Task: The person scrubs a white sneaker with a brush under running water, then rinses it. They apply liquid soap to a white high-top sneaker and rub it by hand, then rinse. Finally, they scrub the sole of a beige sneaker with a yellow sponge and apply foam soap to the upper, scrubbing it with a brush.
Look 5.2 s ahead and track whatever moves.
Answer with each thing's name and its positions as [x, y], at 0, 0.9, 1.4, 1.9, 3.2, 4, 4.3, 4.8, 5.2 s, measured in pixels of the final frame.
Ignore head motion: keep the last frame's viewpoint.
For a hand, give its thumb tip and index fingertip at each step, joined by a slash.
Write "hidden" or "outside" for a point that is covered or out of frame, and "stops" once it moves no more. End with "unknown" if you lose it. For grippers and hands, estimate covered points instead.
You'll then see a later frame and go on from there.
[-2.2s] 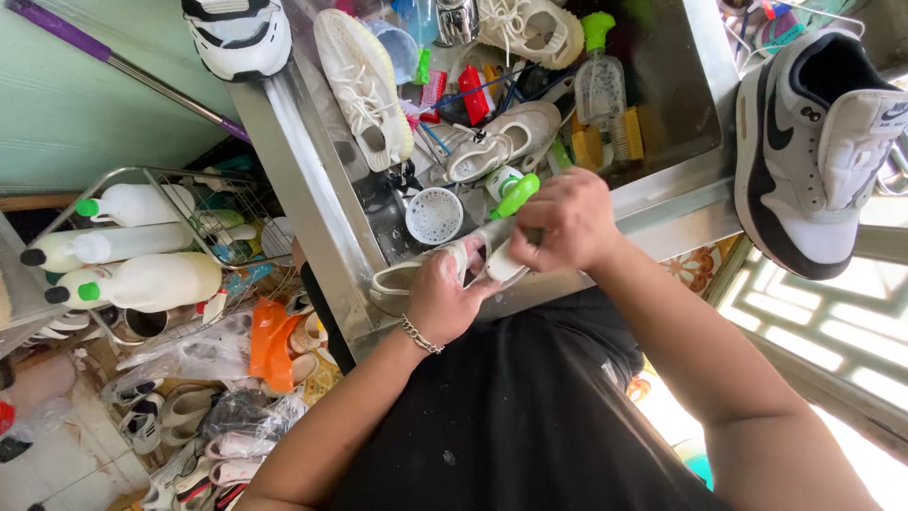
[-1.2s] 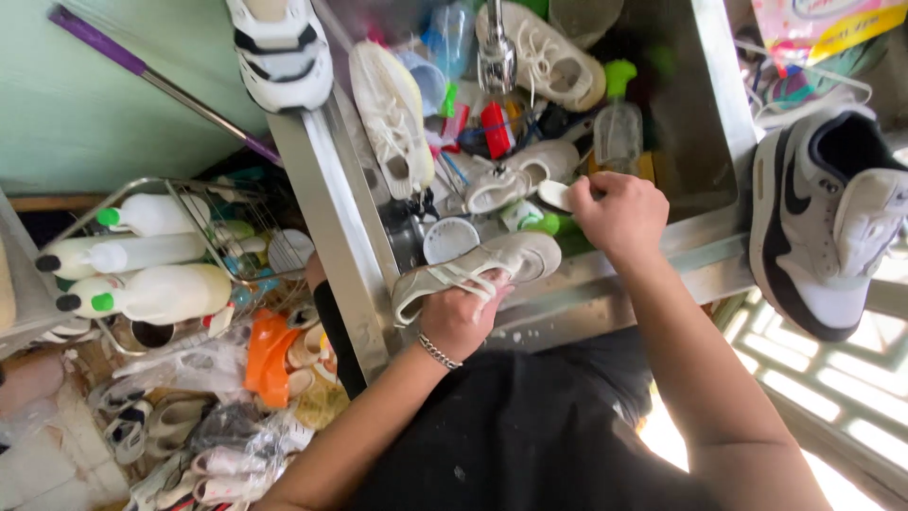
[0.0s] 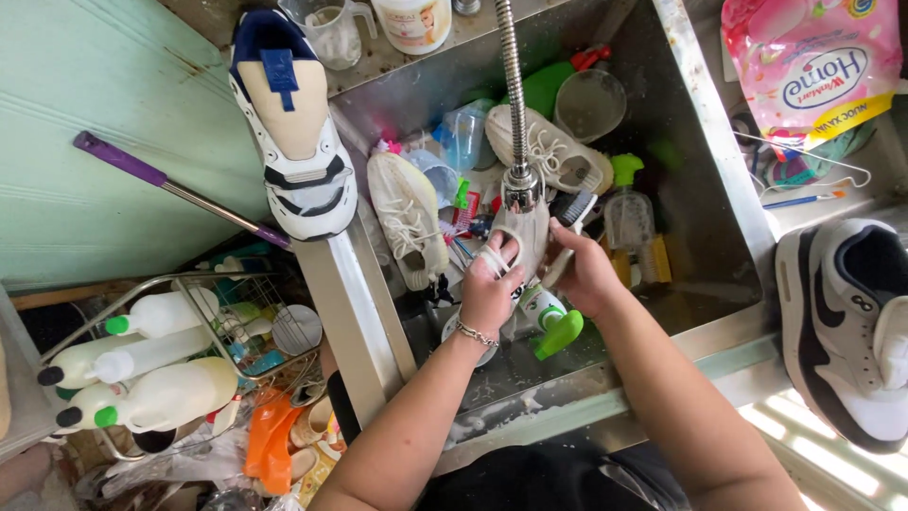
grey-white striped sneaker with gum sole: [516, 244] [535, 232] [543, 220] [531, 216] [488, 210] [506, 216] [525, 226] [532, 215] [542, 203]
white scrub brush with dark bristles: [570, 224] [607, 188] [624, 186] [603, 183] [518, 283] [579, 202] [565, 195] [578, 190] [596, 184]
left hand: [529, 270]/[510, 234] [517, 207]/[514, 233] [505, 218]/[514, 222] [502, 211]/[512, 209] [462, 212]/[467, 216] [485, 205]/[486, 204] [529, 236]/[515, 218] [538, 225]/[527, 226] [534, 220]/[533, 213]
right hand: [551, 215]/[548, 238] [536, 207]/[584, 214] [565, 186]/[599, 208] [547, 196]/[578, 209] [518, 290]/[513, 275] [578, 211]/[589, 201] [544, 192]/[547, 208] [533, 199]/[544, 204] [541, 181]/[569, 203]

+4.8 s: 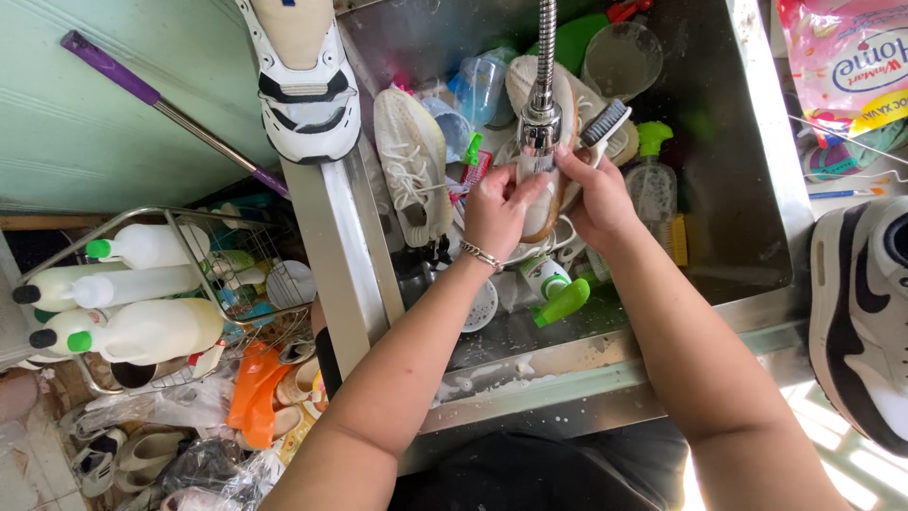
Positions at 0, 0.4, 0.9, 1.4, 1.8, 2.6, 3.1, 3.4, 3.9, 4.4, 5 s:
grey-white striped sneaker with gum sole: [545, 163] [556, 151] [551, 157] [531, 185] [511, 201] [483, 217] [488, 240] [477, 236] [486, 231] stops
white scrub brush with dark bristles: [599, 136] [621, 126] [605, 120] hidden hidden [565, 161] [529, 200] [538, 194] [547, 186] [566, 165] [537, 190]
left hand: [550, 175]/[538, 178] [546, 172]/[545, 166] [524, 175]/[526, 156] [519, 202]/[516, 165] [493, 208]/[495, 188] [495, 241]/[491, 204] [521, 267]/[499, 254] [550, 268]/[544, 272] [542, 262]/[534, 266] [542, 260]/[526, 264] [545, 265]/[525, 259]
right hand: [547, 143]/[559, 152] [559, 119]/[587, 148] [558, 174]/[563, 142] [578, 138]/[523, 154] [553, 156]/[514, 199] [570, 183]/[577, 167] [535, 213]/[534, 198] [548, 213]/[541, 196] [556, 202]/[559, 183] [569, 175]/[574, 159] [545, 200]/[539, 185]

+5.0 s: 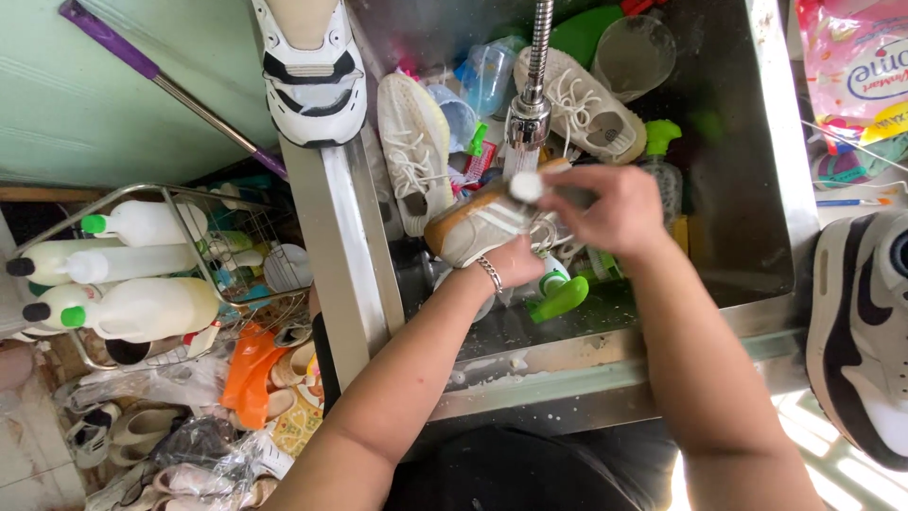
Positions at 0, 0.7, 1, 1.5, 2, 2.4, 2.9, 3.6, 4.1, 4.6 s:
grey-white striped sneaker with gum sole: [485, 221] [486, 217] [483, 222] [488, 218] [510, 200] [499, 207] [503, 215] [497, 213] [505, 183] [536, 157]
white scrub brush with dark bristles: [542, 189] [575, 155] [565, 160] [533, 172] [568, 151] [522, 187] [541, 174] [533, 191] [549, 202] [575, 122]
left hand: [547, 264]/[526, 257] [547, 261]/[529, 261] [548, 261]/[526, 254] [547, 263]/[549, 194] [519, 239]/[514, 176] [478, 176]/[494, 168] [460, 163]/[486, 164] [453, 166]/[477, 168] [473, 151]/[484, 140] [539, 174]/[528, 154]
right hand: [550, 199]/[545, 184] [576, 167]/[585, 151] [563, 174]/[570, 157] [532, 186]/[537, 174] [569, 163]/[574, 148] [524, 197]/[527, 182] [540, 190]/[544, 179] [527, 196]/[534, 187] [513, 193]/[511, 174] [544, 114]/[540, 126]

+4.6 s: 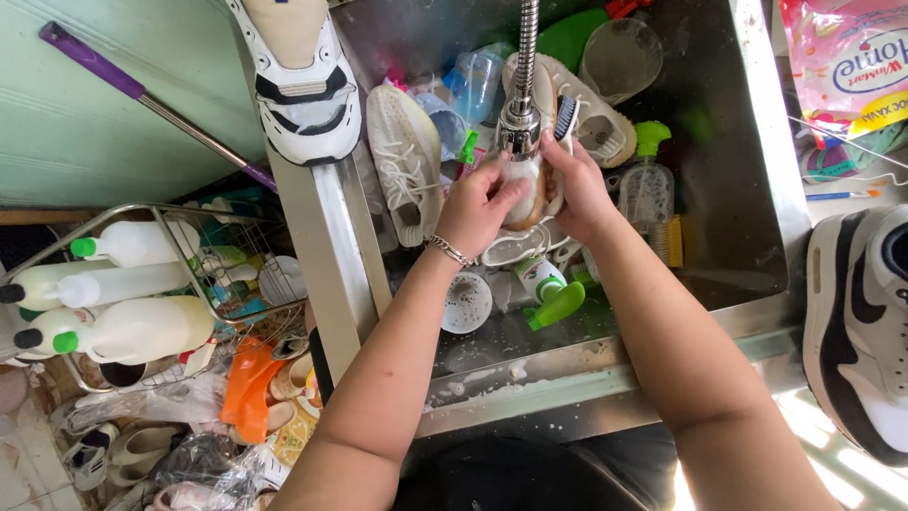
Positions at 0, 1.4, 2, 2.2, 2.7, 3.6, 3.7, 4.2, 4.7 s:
grey-white striped sneaker with gum sole: [528, 163] [524, 219] [520, 222] [515, 216] [518, 194] [530, 164] [537, 160] [574, 139] [587, 153]
white scrub brush with dark bristles: [565, 128] [563, 272] [543, 272] [578, 244] [581, 184] [598, 197] stops
left hand: [531, 180]/[519, 160] [549, 277]/[514, 215] [532, 263]/[495, 210] [542, 257]/[494, 204] [520, 214]/[489, 169] [502, 168]/[509, 182] [502, 174]/[508, 181] [361, 163]/[374, 137] [297, 169]/[356, 151]
right hand: [534, 121]/[531, 132] [566, 288]/[570, 270] [540, 289]/[549, 278] [576, 266]/[587, 256] [583, 201]/[595, 179] [523, 166]/[523, 151] [524, 169]/[537, 153] [542, 189]/[611, 124] [556, 195]/[631, 134]

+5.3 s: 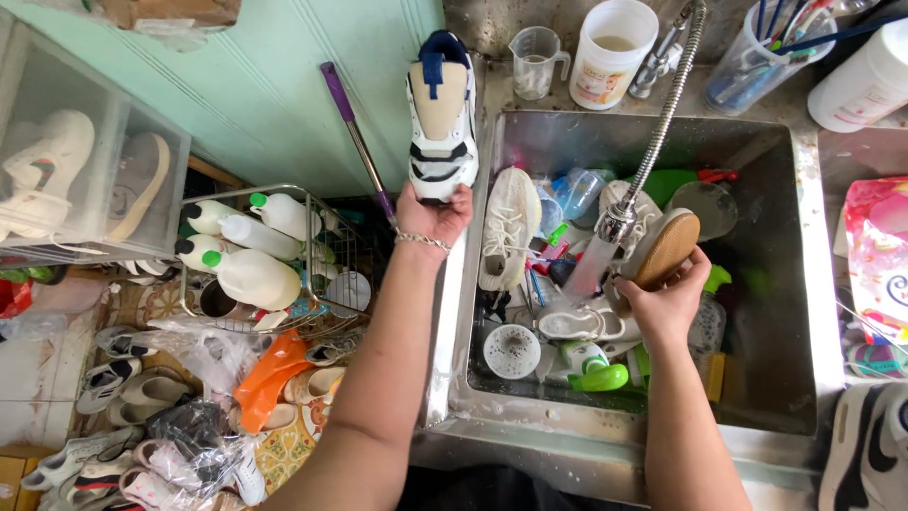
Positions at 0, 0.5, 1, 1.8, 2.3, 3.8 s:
grey-white striped sneaker with gum sole: [655, 253] [685, 282] [658, 366] outside hidden hidden
left hand: [407, 179]/[449, 183] [402, 172]/[422, 195] [573, 300]/[564, 290] [635, 454]/[649, 399] [631, 470]/[651, 389] [455, 262]/[431, 236]
right hand: [619, 281]/[691, 248] [633, 288]/[740, 280] [603, 371]/[639, 354] outside [710, 461]/[725, 464] [575, 252]/[580, 241]

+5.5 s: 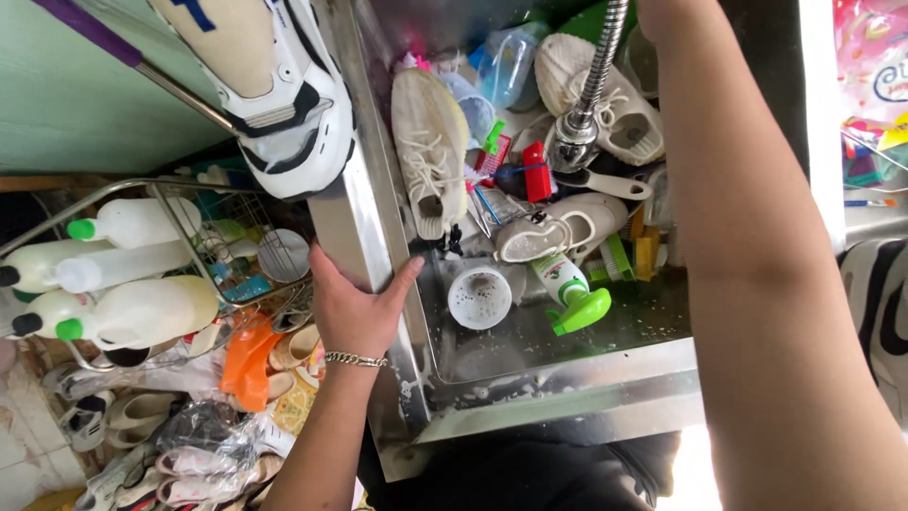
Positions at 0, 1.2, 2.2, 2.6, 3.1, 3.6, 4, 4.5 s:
small clear bottle with green liquid and black cap: hidden hidden [664, 270] [566, 328] [457, 205] [344, 115] stops

